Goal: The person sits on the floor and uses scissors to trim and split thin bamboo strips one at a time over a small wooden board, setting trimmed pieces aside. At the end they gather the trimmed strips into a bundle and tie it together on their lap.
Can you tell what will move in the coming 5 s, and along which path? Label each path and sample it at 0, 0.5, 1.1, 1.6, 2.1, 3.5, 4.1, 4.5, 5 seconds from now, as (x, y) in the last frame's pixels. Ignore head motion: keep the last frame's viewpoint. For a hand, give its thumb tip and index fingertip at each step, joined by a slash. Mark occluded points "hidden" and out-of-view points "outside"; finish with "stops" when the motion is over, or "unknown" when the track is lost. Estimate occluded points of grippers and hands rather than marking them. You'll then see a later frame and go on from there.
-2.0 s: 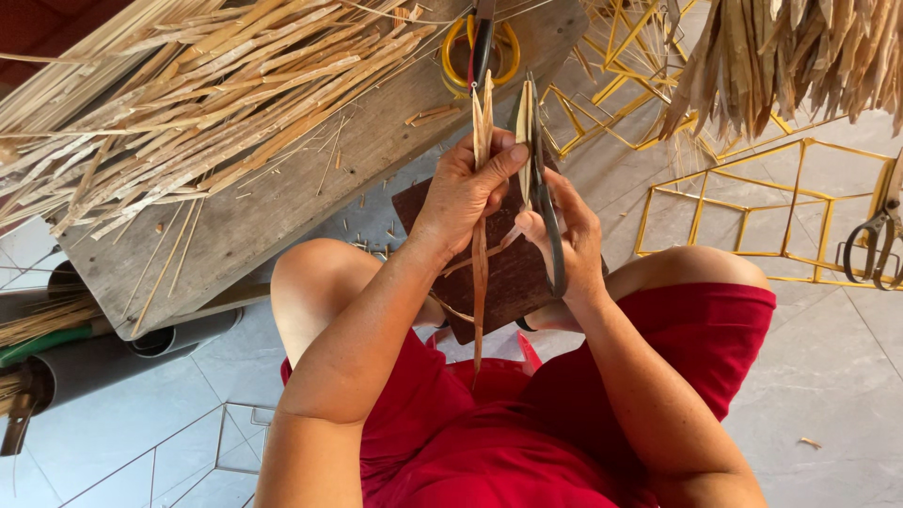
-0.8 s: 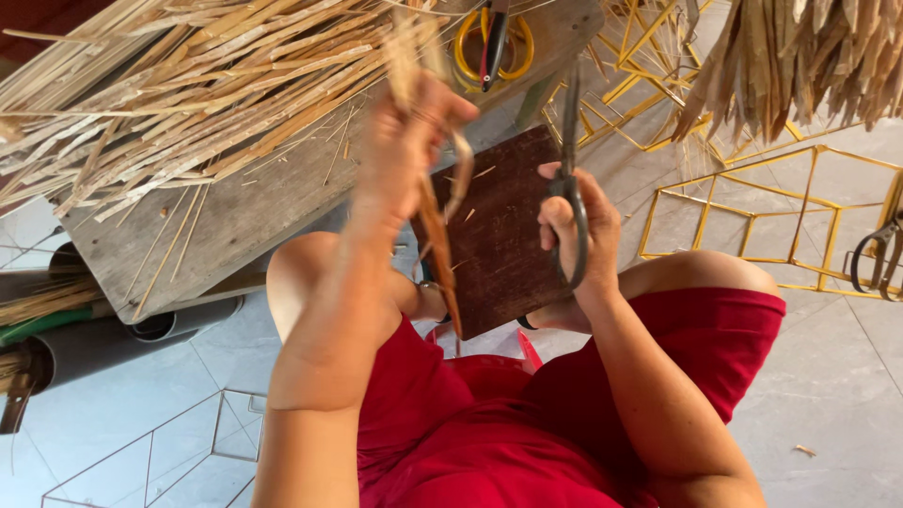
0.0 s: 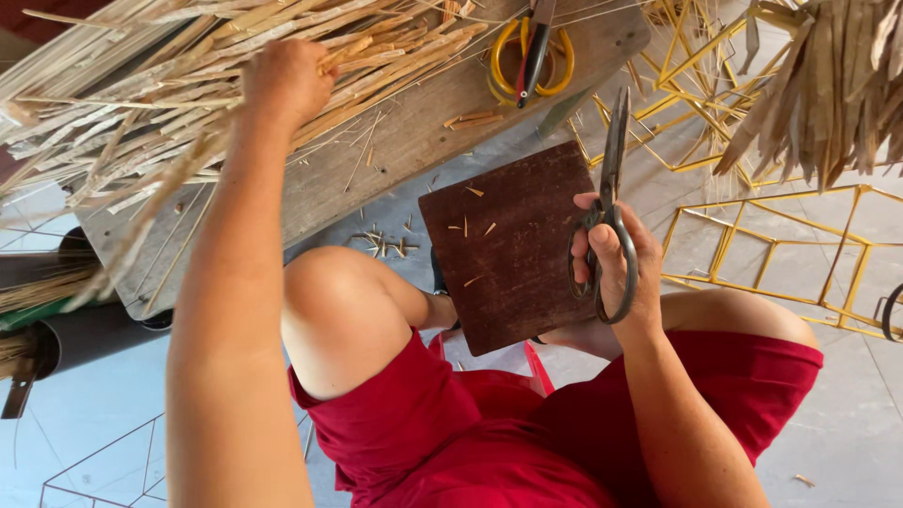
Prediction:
large black metal scissors: (607, 209) (604, 211) (592, 193) (584, 183) (584, 178) (656, 155) (599, 176) (559, 188) (568, 183)
bunch of trimmed bamboo strips: (226, 134) (282, 140) (311, 131) (312, 126) (309, 119) (492, 193) (479, 182) (478, 179) (385, 95)
left hand: (336, 71)/(330, 66) (375, 57)/(367, 54) (419, 62)/(405, 49) (417, 32)/(408, 31) (417, 33)/(396, 12) (561, 194)/(562, 165) (542, 159)/(530, 161) (529, 152)/(525, 149) (412, 16)/(418, 37)
right hand: (595, 228)/(581, 203) (590, 228)/(579, 206) (575, 207)/(567, 190) (568, 193)/(559, 179) (567, 191)/(558, 176) (596, 173)/(637, 131) (563, 200)/(585, 153) (526, 214)/(545, 165) (543, 201)/(552, 166)

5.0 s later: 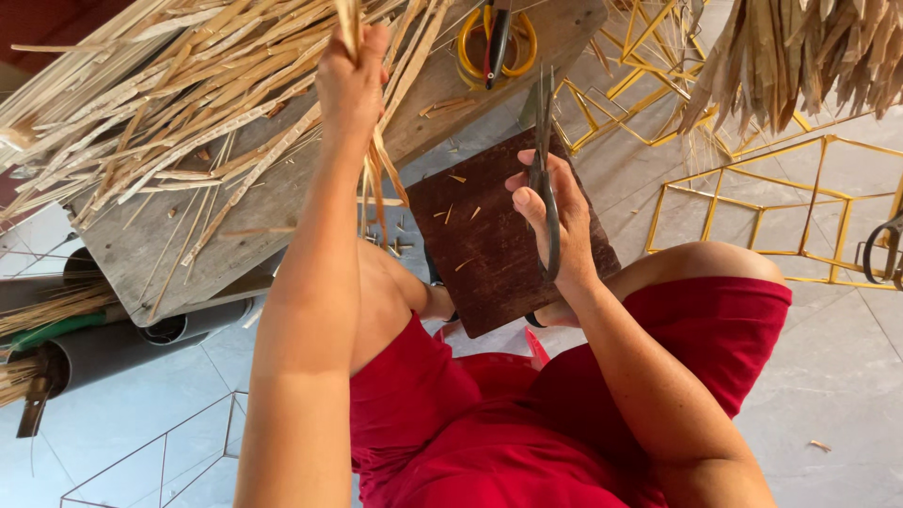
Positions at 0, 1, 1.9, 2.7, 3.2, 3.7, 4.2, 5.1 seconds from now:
large black metal scissors: (542, 172) (569, 149) (560, 153) (472, 285) (521, 220) (618, 120) (545, 173) (561, 178)
bunch of trimmed bamboo strips: (361, 106) (393, 132) (465, 183) (432, 173) (411, 155) (480, 166) (488, 162) (494, 174)
left hand: (380, 29)/(388, 49) (444, 114)/(446, 111) (511, 152)/(514, 145) (470, 103)/(481, 103) (464, 106)/(469, 101) (542, 141)/(538, 134) (532, 107)/(527, 111) (536, 128)/(537, 126)
right hand: (518, 191)/(526, 158) (532, 170)/(560, 123) (526, 179)/(545, 138) (456, 306)/(472, 276) (500, 233)/(509, 214) (569, 148)/(591, 118) (511, 197)/(538, 151) (522, 193)/(561, 132)

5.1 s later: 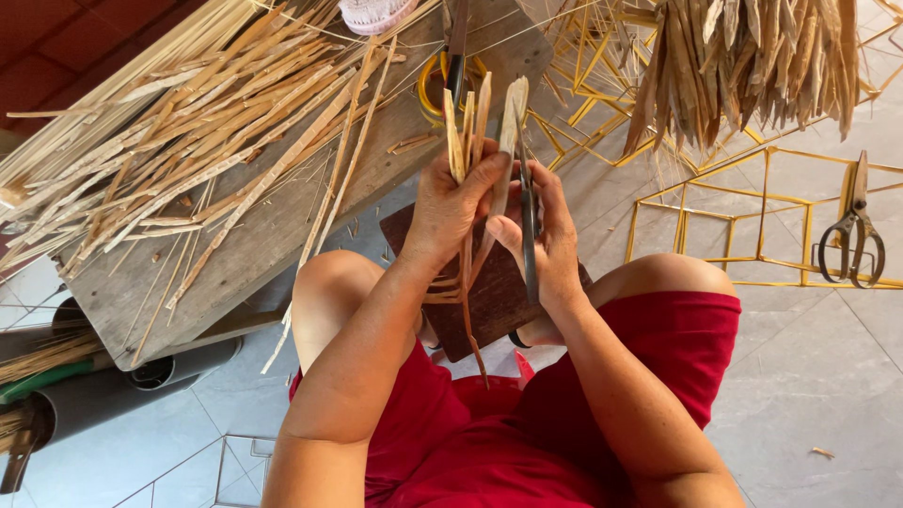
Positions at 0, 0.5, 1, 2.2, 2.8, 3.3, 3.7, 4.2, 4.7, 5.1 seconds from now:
large black metal scissors: (528, 205) (532, 200) (548, 182) (532, 192) (548, 186) (533, 189) (576, 158) (573, 164) (522, 195) (521, 196)
bunch of trimmed bamboo strips: (466, 205) (472, 208) (472, 215) (472, 218) (363, 167) (361, 169) (427, 201) (458, 224) stops
left hand: (500, 159)/(502, 158) (508, 165)/(510, 170) (504, 166)/(509, 165) (508, 168)/(504, 166) (353, 96)/(364, 108) (378, 130)/(355, 119) (456, 179)/(434, 170) (514, 200)/(507, 184) (501, 174)/(496, 181) (501, 178)/(498, 185)
right hand: (491, 220)/(525, 162) (501, 215)/(518, 169) (511, 205)/(524, 170) (509, 209)/(513, 179) (526, 199)/(523, 179) (513, 201)/(511, 183) (540, 182)/(567, 139) (531, 186)/(556, 148) (500, 215)/(506, 176) (501, 214)/(506, 184)

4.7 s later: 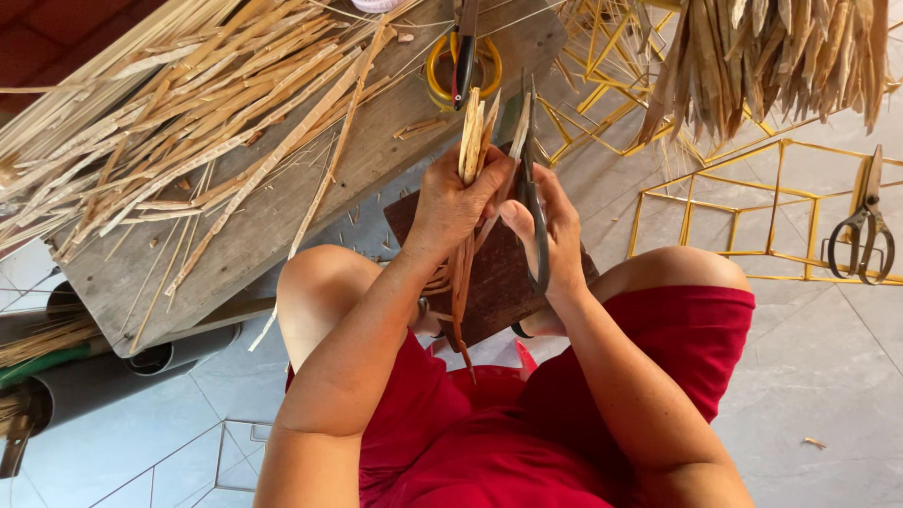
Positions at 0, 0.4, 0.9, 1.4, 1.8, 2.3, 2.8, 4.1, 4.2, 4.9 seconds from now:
large black metal scissors: (531, 183) (529, 185) (531, 182) (540, 180) (537, 183) (597, 144) (618, 140) (615, 141) (604, 145) (514, 203)
bunch of trimmed bamboo strips: (466, 212) (467, 213) (455, 208) (349, 155) (359, 162) (432, 183) (469, 226) stops
left hand: (508, 161)/(503, 168) (509, 165)/(505, 172) (498, 164)/(496, 171) (356, 70)/(352, 85) (368, 94)/(345, 90) (484, 165)/(464, 148) (521, 214)/(516, 213) (508, 196)/(514, 188) (517, 197)/(517, 185) (491, 166)/(487, 165)
right hand: (508, 204)/(513, 163) (508, 203)/(513, 171) (503, 202)/(508, 180) (517, 193)/(515, 176) (515, 194)/(514, 179) (552, 167)/(578, 128) (564, 163)/(595, 125) (561, 174)/(586, 127) (551, 174)/(579, 131) (484, 218)/(503, 172)

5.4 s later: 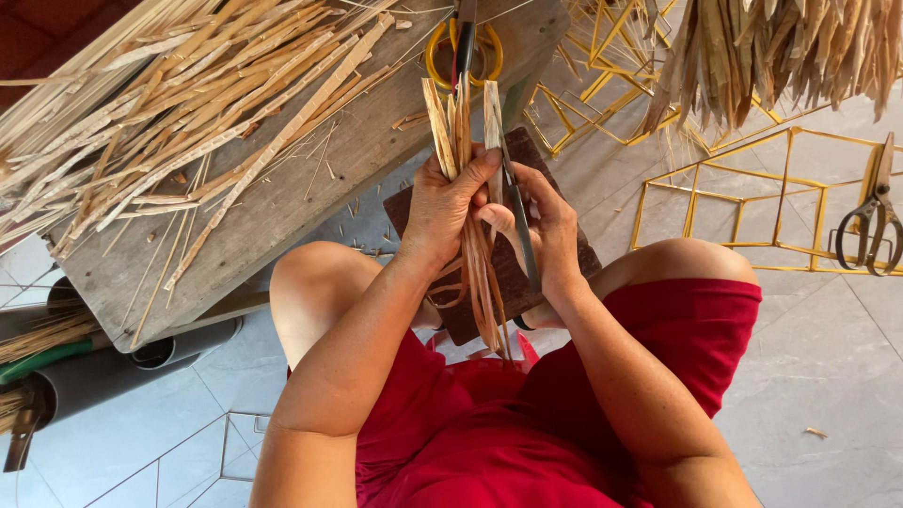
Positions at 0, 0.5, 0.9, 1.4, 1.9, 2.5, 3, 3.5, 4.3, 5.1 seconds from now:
large black metal scissors: (514, 195) (513, 185) (539, 170) (539, 172) (521, 185) (526, 181) (592, 149) (592, 166) (599, 181) (617, 106)
bunch of trimmed bamboo strips: (468, 214) (470, 213) (470, 215) (463, 212) (468, 214) (471, 210) (145, 172) outside (164, 144) hidden
long flat bamboo strip: (277, 143) (277, 143) (277, 143) (277, 143) (277, 143) (277, 143) (277, 143) (277, 143) (268, 153) (455, 220)
left hand: (490, 157)/(485, 156) (495, 159)/(490, 161) (499, 162)/(505, 154) (488, 154)/(488, 145) (493, 155)/(491, 157) (495, 150)/(497, 158) outside (91, 17)/(45, 14) (352, 92)/(338, 81) (524, 164)/(515, 157)
right hand: (483, 209)/(500, 168) (488, 208)/(496, 175) (500, 200)/(510, 165) (510, 196)/(510, 170) (498, 207)/(502, 174) (502, 203)/(506, 182) (583, 156)/(569, 146) (578, 170)/(565, 159) (581, 191)/(574, 180) (572, 134)/(601, 88)

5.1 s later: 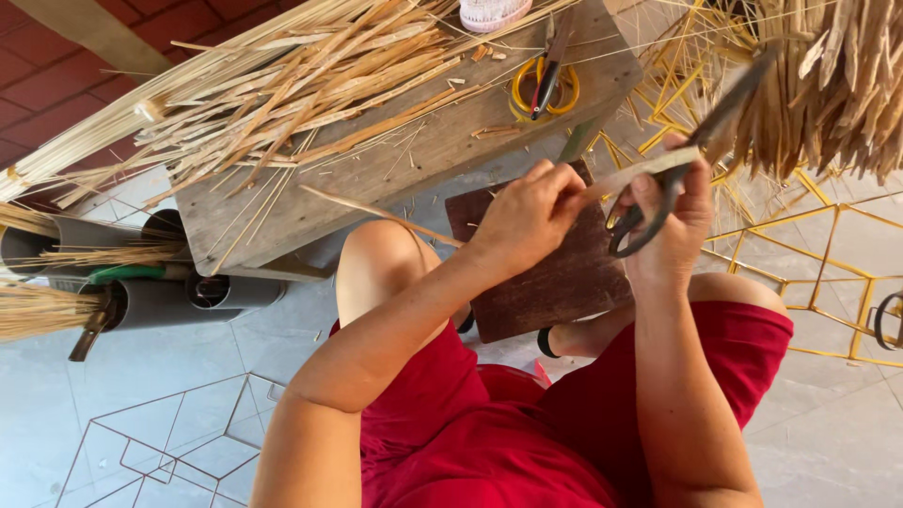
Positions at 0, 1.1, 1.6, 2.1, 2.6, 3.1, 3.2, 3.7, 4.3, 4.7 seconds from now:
large black metal scissors: (680, 162) (601, 219) (599, 216) (627, 211) (616, 214) (607, 222) (603, 226) (598, 229) (624, 218) (618, 218)
long flat bamboo strip: (522, 226) (584, 251) (582, 255) (603, 260) (598, 268) (582, 252) (578, 253) (578, 257) (461, 184) (382, 222)
left hand: (587, 196)/(579, 189) (587, 182)/(578, 203) (589, 188)/(581, 206) (589, 197)/(611, 197) (585, 201)/(611, 205) (578, 188)/(579, 187) (578, 192)/(578, 191) (580, 194)/(576, 194) (429, 59)/(439, 65) (411, 105)/(406, 108)
right hand: (635, 179)/(668, 145) (564, 242)/(605, 192) (570, 236)/(589, 202) (595, 242)/(592, 200) (593, 255)/(580, 222) (587, 247)/(585, 208) (582, 252)/(582, 210) (569, 252)/(578, 216) (605, 227)/(599, 211) (597, 225)/(593, 213)

